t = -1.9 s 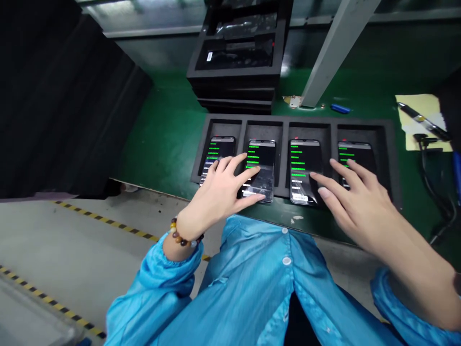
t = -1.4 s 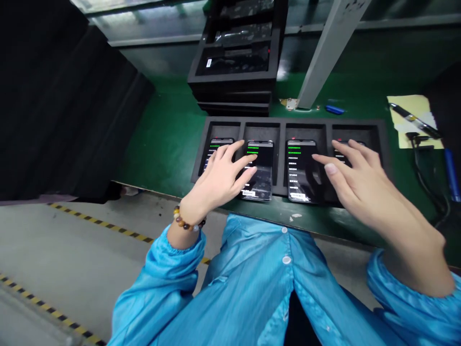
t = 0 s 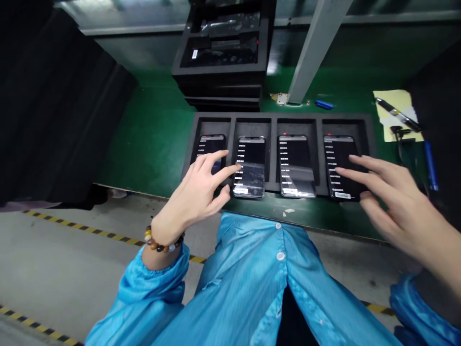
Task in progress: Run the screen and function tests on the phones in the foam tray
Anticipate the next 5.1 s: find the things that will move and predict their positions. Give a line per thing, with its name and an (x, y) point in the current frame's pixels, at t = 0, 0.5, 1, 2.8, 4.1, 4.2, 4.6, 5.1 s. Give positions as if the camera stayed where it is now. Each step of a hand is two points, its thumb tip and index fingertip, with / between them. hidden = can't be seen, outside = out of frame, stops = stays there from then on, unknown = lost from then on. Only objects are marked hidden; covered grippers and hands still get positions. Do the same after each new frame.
black USB adapter cable: hidden hidden hidden hidden hidden (408, 210) (369, 213) (370, 210)
left hand: (225, 186)/(241, 168) (225, 185)/(240, 168) (226, 183)/(240, 166) (187, 181)/(195, 168) (342, 149)/(338, 152) (350, 143)/(338, 146) (356, 136)/(335, 142) (361, 137)/(334, 145)
right hand: (361, 194)/(339, 170) (353, 178)/(332, 160) (351, 168)/(329, 151) unknown

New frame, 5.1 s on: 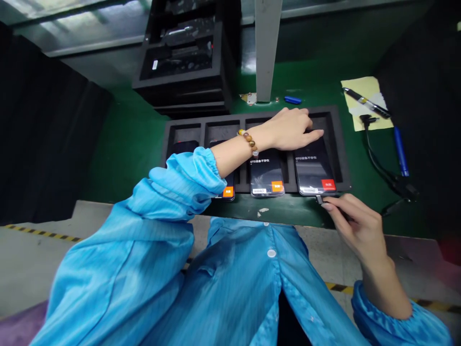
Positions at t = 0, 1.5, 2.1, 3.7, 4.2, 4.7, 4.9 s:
black USB adapter cable: (331, 205) (330, 219) stops
black USB adapter cable: hidden (297, 221) (279, 214) (282, 211) stops
black USB adapter cable: hidden (357, 167) (357, 167) (289, 252) (224, 210) stops
left hand: (324, 131)/(304, 140) (274, 137)/(268, 140) (274, 135)/(267, 142) (235, 141)/(236, 145) (235, 139)/(236, 145) (236, 138)/(234, 147) (237, 138)/(233, 147)
right hand: (325, 209)/(321, 203) (305, 241)/(292, 218) (276, 213)/(272, 207) (281, 271)/(273, 249) (222, 220)/(230, 221) (223, 216)/(232, 220) (224, 215)/(233, 219)

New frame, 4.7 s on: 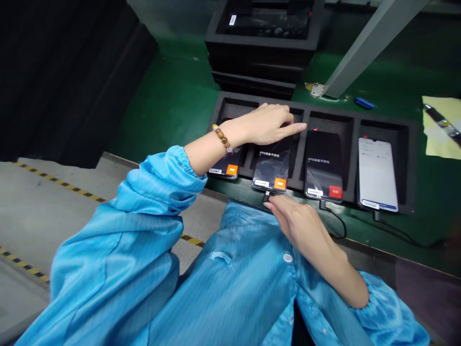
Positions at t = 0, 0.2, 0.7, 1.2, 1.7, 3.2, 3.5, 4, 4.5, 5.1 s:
black USB adapter cable: (408, 239) (408, 239) (408, 239) (408, 239) (408, 239) (408, 239) (408, 239) (408, 239) (394, 224) (393, 226)
black USB adapter cable: (268, 198) (268, 197) (281, 207) stops
left hand: (306, 126)/(288, 136) (309, 127)/(287, 136) (304, 135)/(291, 136) (281, 183)/(296, 172) (269, 187)/(281, 183) (269, 185)/(280, 181) (268, 183)/(281, 179) (272, 185)/(286, 183) (324, 215)/(327, 213) (332, 199)/(343, 212)
right hand: (267, 206)/(269, 212) (269, 204)/(271, 210) (294, 213)/(296, 205) (411, 234)/(407, 215) (353, 214)/(344, 197) (361, 193)/(342, 177) (373, 194)/(359, 173) (394, 227)/(412, 219) (362, 215)/(372, 215) (367, 214)/(371, 216)

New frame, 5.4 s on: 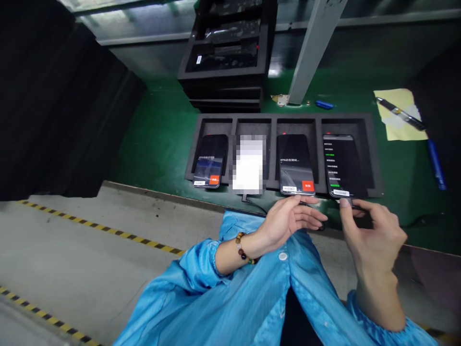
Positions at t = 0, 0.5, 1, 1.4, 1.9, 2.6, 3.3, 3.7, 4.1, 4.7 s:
black USB adapter cable: (359, 211) (360, 212) (267, 205) (212, 200) (210, 196) (220, 201) stops
left hand: (304, 193)/(317, 203) (272, 221)/(287, 216) (193, 140)/(202, 141) (201, 129)/(213, 136) (202, 129)/(214, 138) (196, 128)/(213, 137) stops

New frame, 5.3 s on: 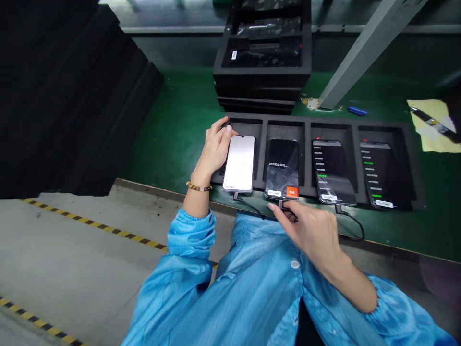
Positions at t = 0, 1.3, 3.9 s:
black USB adapter cable: (285, 210) (287, 210) (451, 182)
left hand: (230, 128)/(239, 137) (244, 166)/(235, 143) (341, 279)/(356, 262)

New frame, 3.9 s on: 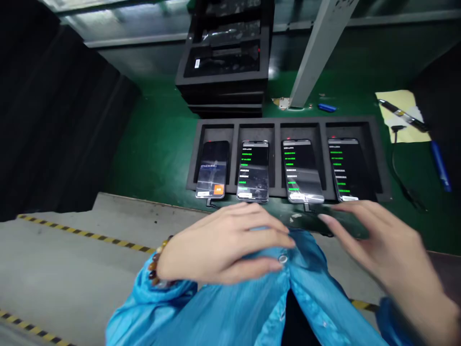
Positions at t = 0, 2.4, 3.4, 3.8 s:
black USB adapter cable: (215, 206) (221, 210) (213, 219) (230, 229)
left hand: (282, 282)/(301, 263) (213, 198)/(224, 203) (205, 204)/(215, 218) (214, 204)/(219, 225)

